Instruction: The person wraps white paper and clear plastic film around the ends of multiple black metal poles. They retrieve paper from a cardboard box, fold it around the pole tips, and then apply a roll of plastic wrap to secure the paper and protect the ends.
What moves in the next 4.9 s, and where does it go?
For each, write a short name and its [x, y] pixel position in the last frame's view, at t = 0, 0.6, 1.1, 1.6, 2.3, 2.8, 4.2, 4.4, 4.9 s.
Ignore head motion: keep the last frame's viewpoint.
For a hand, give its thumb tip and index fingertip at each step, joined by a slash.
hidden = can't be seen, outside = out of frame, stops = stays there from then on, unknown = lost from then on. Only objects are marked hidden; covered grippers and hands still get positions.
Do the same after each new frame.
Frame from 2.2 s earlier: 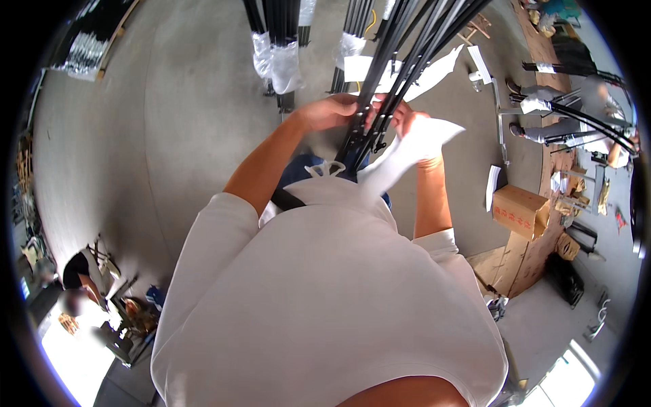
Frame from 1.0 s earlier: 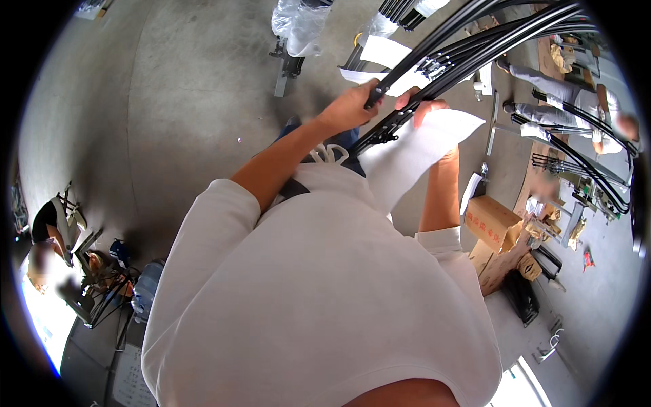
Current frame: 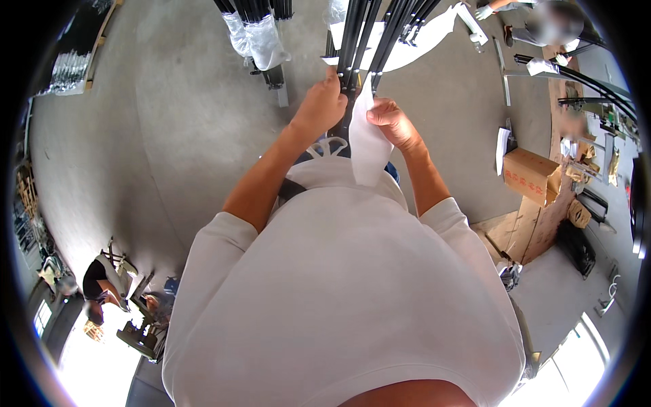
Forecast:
bundle of black metal poles: [364, 49] [353, 62] [367, 43] [362, 38] outside outside [360, 10] [356, 7] outside
white wrapping sheet: [368, 137] [363, 147] [349, 135] [367, 128] [360, 126] [366, 131] [368, 87] [363, 98] [366, 104]
left hand: [337, 94]/[332, 73] [355, 74]/[383, 76] [344, 38]/[385, 62] [349, 49]/[368, 58] [312, 104]/[319, 93] [311, 110]/[314, 97] [311, 68]/[315, 69] [312, 67]/[310, 66] [344, 87]/[323, 63]
right hand: [368, 115]/[358, 111] [362, 134]/[351, 130] [368, 112]/[369, 112] [359, 101]/[365, 92] [337, 112]/[340, 82] [337, 111]/[339, 104] [366, 74]/[367, 70] [357, 71]/[363, 70] [354, 74]/[365, 78]

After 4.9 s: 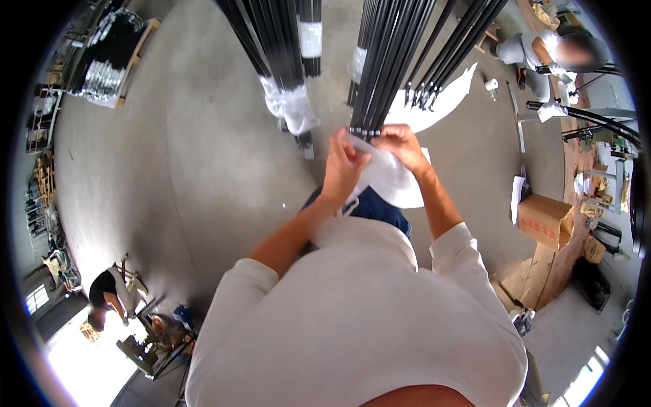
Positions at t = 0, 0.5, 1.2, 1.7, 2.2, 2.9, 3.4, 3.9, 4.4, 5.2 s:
bundle of black metal poles: [387, 59] [439, 21] [437, 16] [434, 19] [435, 22] [430, 14] [433, 11] [440, 6] outside outside
white wrapping sheet: [384, 173] [399, 176] [384, 166] [374, 168] [377, 168] stops
left hand: [365, 155]/[347, 132] [387, 153]/[390, 136] [391, 147]/[390, 131] [388, 145]/[387, 130] [392, 144]/[391, 128] [388, 146]/[388, 127] [392, 147]/[392, 127] stops
right hand: [375, 144]/[384, 148] [395, 156]/[398, 148] [391, 174]/[391, 189] [391, 145]/[393, 143] [394, 145]/[391, 133] [403, 147]/[400, 135] [412, 134]/[409, 113] [413, 128]/[410, 117] [411, 126]/[404, 111] [405, 129]/[398, 113]

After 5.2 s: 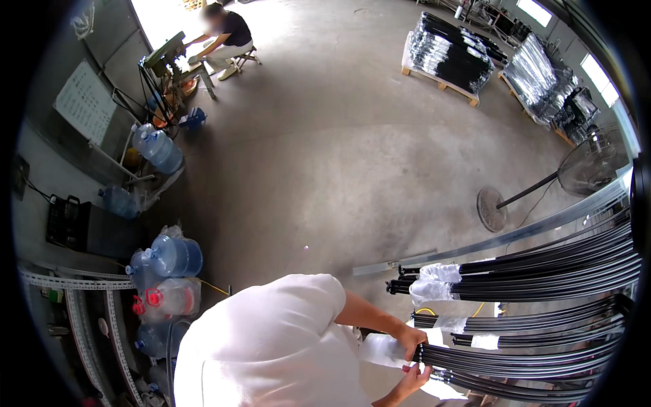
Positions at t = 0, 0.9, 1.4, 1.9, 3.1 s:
bundle of black metal poles: [517, 365] [510, 356] [526, 302] [518, 308] [438, 346]
white wrapping sheet: [386, 351] [380, 349] [387, 347] [388, 352] [398, 342]
left hand: [405, 359]/[418, 358] [396, 354]/[407, 351] [398, 348]/[407, 348] [399, 345]/[410, 344] [414, 334]/[431, 325]
right hand: [418, 366]/[427, 358] [404, 361]/[405, 362] [401, 352]/[403, 352] [409, 359]/[414, 361] [400, 352]/[413, 348]

